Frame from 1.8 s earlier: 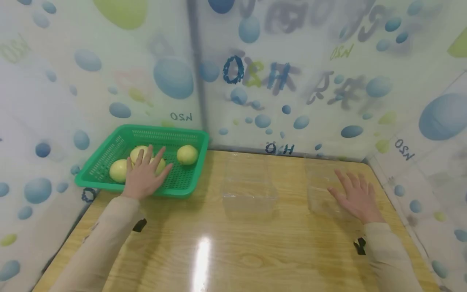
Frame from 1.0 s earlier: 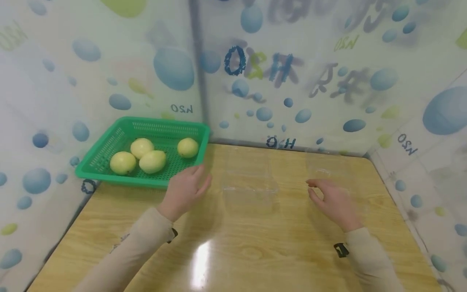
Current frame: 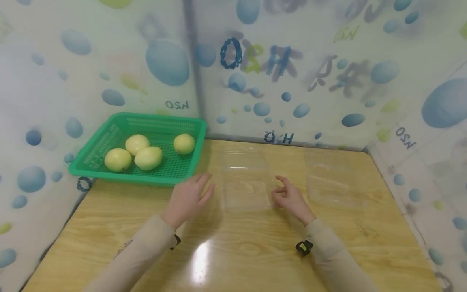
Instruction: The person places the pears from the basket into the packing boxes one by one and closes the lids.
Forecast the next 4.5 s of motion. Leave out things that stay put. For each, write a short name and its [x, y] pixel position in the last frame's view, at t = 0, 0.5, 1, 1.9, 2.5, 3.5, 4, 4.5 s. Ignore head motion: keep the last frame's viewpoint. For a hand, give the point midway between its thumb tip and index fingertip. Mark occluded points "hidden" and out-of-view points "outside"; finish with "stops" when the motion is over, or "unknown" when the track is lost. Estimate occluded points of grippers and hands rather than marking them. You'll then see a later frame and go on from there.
clear plastic clamshell box: [247, 179] [253, 177] [256, 176] stops
left hand: [208, 180] [213, 157] [198, 141] [168, 124] [163, 125] [180, 141] unknown
right hand: [271, 185] [277, 184] [280, 184] [277, 182] stops

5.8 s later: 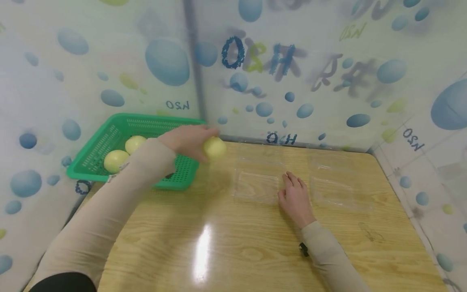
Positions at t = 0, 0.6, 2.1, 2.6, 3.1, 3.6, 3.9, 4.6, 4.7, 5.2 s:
yellow pear: [215, 148] [244, 168] [252, 188] [253, 189] [250, 191] [250, 194] [249, 194] [247, 186] stops
left hand: [210, 148] [242, 167] [251, 187] [254, 185] [250, 188] [254, 194] [254, 194] [249, 174] [247, 167] [222, 140]

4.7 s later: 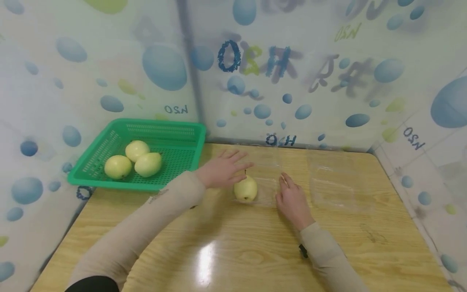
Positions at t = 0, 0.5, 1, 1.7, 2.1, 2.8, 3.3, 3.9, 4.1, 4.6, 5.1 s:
yellow pear: [148, 165] [148, 165] [148, 165] [148, 165] [150, 164] [155, 163] [158, 162] [165, 149] [166, 143] [180, 135] [202, 137]
left hand: [245, 170] [220, 143] [183, 136] unknown

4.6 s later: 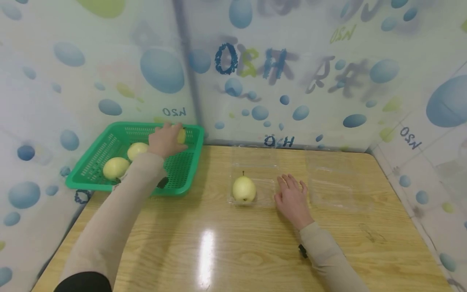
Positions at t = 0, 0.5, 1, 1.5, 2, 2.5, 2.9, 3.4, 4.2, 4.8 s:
yellow pear: [177, 137] [199, 139] [214, 145] [243, 162] [266, 178] [268, 183] [268, 185] [268, 188] [268, 187] [266, 183]
left hand: [180, 136] [202, 139] [217, 144] [243, 162] [265, 181] [267, 191] [266, 190] [267, 185] [267, 183] [256, 183]

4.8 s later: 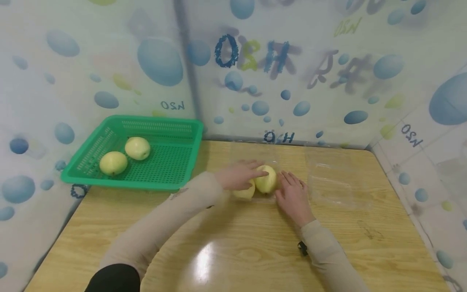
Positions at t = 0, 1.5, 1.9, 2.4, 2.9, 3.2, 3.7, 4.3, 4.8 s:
left hand: [256, 180] [222, 157] [225, 156] [226, 153] [227, 151] [229, 150] [228, 150] [226, 155] [222, 161]
right hand: [274, 182] [275, 182] [275, 181] [276, 181] [282, 170] [287, 162] [290, 140] [287, 144] [287, 164]

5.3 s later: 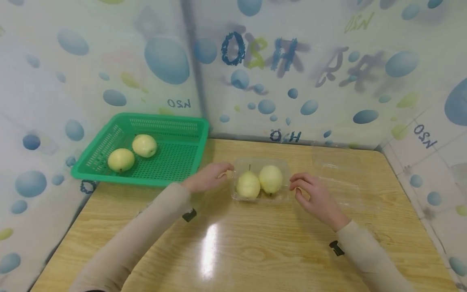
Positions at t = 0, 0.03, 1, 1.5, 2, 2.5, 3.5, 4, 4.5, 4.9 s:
left hand: [227, 173] [227, 173] [231, 184] [230, 184] [230, 183] [229, 188] [229, 195] [230, 194] [229, 194] [226, 187]
right hand: [290, 191] [289, 191] [287, 199] [287, 195] [284, 197] [281, 202] [284, 197] [285, 194] [284, 191] [279, 185]

